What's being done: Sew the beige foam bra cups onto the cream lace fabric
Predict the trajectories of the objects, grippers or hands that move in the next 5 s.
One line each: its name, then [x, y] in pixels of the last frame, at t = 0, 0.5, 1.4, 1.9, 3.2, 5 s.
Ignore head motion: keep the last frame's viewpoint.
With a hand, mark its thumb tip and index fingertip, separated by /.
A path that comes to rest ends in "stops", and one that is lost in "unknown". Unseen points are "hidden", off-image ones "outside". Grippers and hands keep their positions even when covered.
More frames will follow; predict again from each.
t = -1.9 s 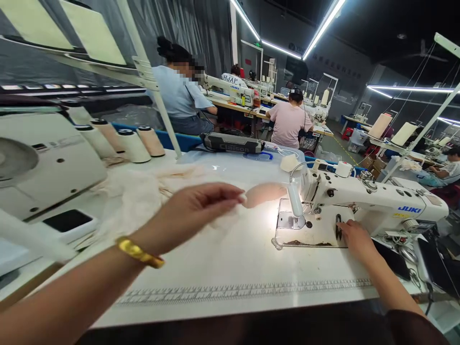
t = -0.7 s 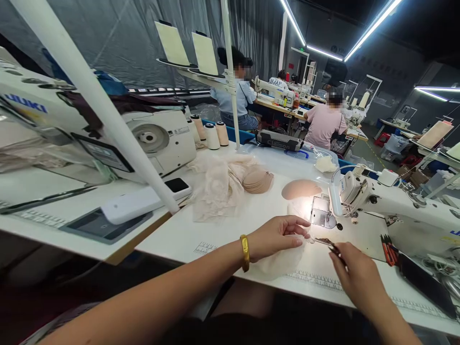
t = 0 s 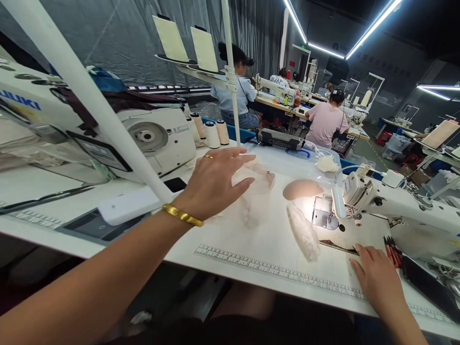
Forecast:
cream lace piece: [254, 199] [246, 185] stops
cream lace piece: [303, 231] [295, 241] [296, 251] [298, 249] [302, 211] [312, 223]
beige foam bra cup: hidden hidden [269, 179] [289, 185] [315, 228] [317, 224]
left hand: [257, 181]/[262, 164] [306, 227]/[287, 226] [298, 201]/[297, 183] [296, 188]/[295, 183] [307, 228]/[306, 234] unknown
right hand: [351, 257]/[352, 253] [293, 266]/[289, 270] [320, 227]/[316, 238] [322, 226]/[317, 236] [327, 232]/[319, 237] [335, 234]/[325, 231]

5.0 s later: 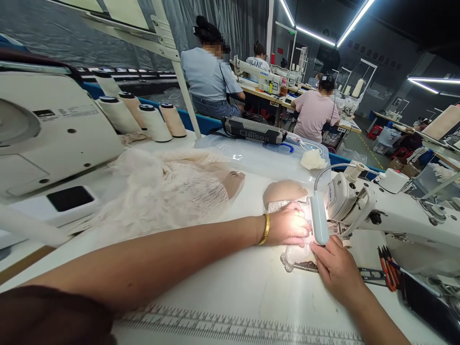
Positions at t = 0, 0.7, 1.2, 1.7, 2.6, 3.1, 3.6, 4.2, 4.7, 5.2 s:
cream lace piece: [295, 236] [298, 231] [292, 216] [266, 278] [276, 278] [284, 281] [299, 287] [305, 278] [305, 266] [307, 263]
beige foam bra cup: [299, 241] [301, 237] [295, 220] [272, 286] [288, 288] [297, 291] [306, 266] [312, 261] [308, 254] [310, 252]
right hand: [322, 254]/[309, 250] [322, 251]/[308, 245] [315, 249]/[313, 246] [283, 312]/[287, 278] [300, 292]/[315, 254] [310, 298]/[318, 264] [324, 255]/[309, 256] [327, 253]/[314, 253] [329, 258]/[324, 271] [331, 257]/[325, 267]

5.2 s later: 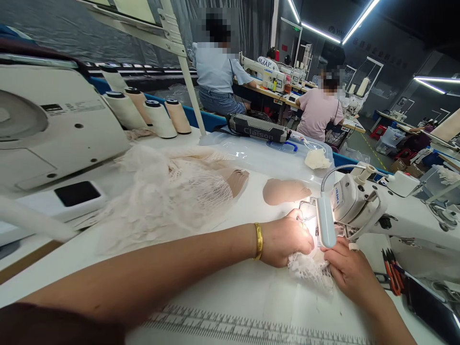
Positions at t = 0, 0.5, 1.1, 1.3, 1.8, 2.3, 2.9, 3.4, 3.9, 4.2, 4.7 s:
cream lace piece: [311, 265] [312, 256] [306, 248] [308, 239] [310, 239] [309, 240] [308, 236] stops
beige foam bra cup: [314, 253] [313, 250] [308, 248] [309, 241] [312, 244] [310, 245] [308, 240] stops
left hand: [285, 252]/[291, 257] [294, 243]/[307, 247] [291, 247]/[300, 246] [296, 263]/[295, 245] [286, 263]/[298, 257] [287, 244]/[302, 253] [292, 236]/[304, 244] [292, 236]/[304, 243] [289, 238]/[303, 246] [289, 238]/[305, 244] [303, 253]/[300, 251]
right hand: [335, 259]/[328, 269] [340, 245]/[330, 236] [324, 264]/[318, 246] [324, 256]/[313, 252] [341, 257]/[325, 254] [330, 253]/[321, 253] [328, 247]/[319, 239] [335, 246]/[329, 241] [337, 244]/[331, 240] [337, 244]/[332, 238] [328, 256]/[321, 254]

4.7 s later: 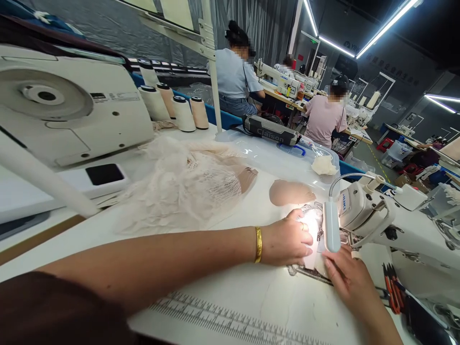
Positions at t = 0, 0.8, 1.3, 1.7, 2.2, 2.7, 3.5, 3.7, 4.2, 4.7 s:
cream lace piece: [218, 186] [218, 186] [218, 186] [216, 188] [247, 298] [265, 276] [254, 288] [257, 303] [294, 266] [296, 264]
cream lace piece: [312, 237] [312, 222] [310, 214] stops
beige foam bra cup: [312, 241] [313, 222] [313, 215] stops
beige foam bra cup: hidden hidden hidden hidden [188, 181] [205, 220] [239, 298] outside hidden [286, 272]
left hand: [303, 257]/[300, 254] [306, 241]/[308, 244] [251, 234]/[254, 215] [200, 181]/[197, 184] [230, 301]/[230, 267] unknown
right hand: [329, 263]/[321, 260] [327, 256]/[318, 249] unknown

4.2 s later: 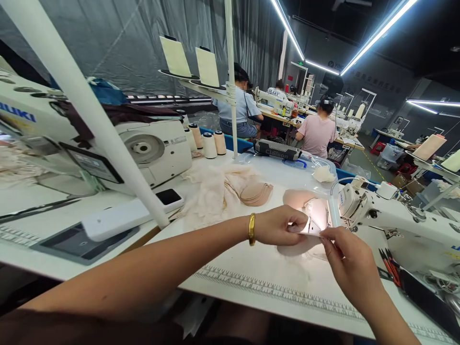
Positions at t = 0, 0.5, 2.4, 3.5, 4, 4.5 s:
cream lace piece: [309, 248] [309, 255] [313, 249] [291, 250] [298, 260] [300, 264]
beige foam bra cup: [298, 243] [305, 245] [320, 233] [296, 254] [300, 266] [303, 269]
left hand: [302, 239]/[289, 232] [299, 248]/[297, 251] [319, 239]/[319, 239] [291, 251]/[296, 251] [298, 246]/[301, 245] [301, 245]/[302, 242]
right hand: [325, 241]/[318, 242] [319, 252]/[308, 252] [332, 246]/[325, 247] [306, 265]/[316, 243] [317, 274]/[328, 251] [321, 271]/[327, 250]

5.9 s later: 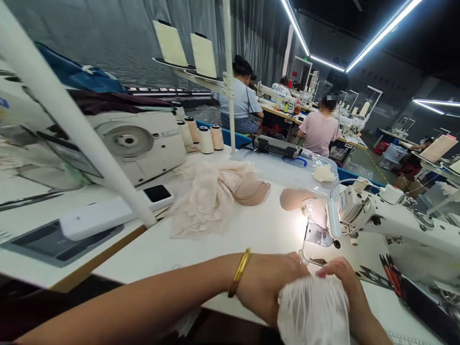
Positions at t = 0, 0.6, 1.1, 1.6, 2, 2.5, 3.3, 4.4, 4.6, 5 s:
cream lace piece: [313, 310] [313, 278] [316, 276] [319, 263] [318, 258] [323, 251] [320, 247] [320, 255] [318, 252] [319, 249]
beige foam bra cup: [316, 302] [317, 261] [319, 259] [322, 251] [322, 248] [324, 247] [320, 245] [318, 261] [316, 256] [317, 251]
left hand: [297, 324]/[300, 316] [301, 263]/[304, 268] [304, 264]/[308, 269] [307, 254]/[307, 256] [304, 243]/[305, 250] [319, 237]/[317, 242] [313, 254]/[318, 244] [303, 254]/[314, 259] [305, 250]/[313, 253] [306, 250]/[310, 254]
right hand: [319, 281]/[319, 267] [334, 252]/[322, 252] [337, 250]/[324, 249] [337, 252]/[325, 250] [329, 262]/[321, 269] [341, 253]/[330, 251] [331, 256]/[326, 241] [346, 254]/[328, 243] [342, 254]/[328, 244] [340, 252]/[327, 243]

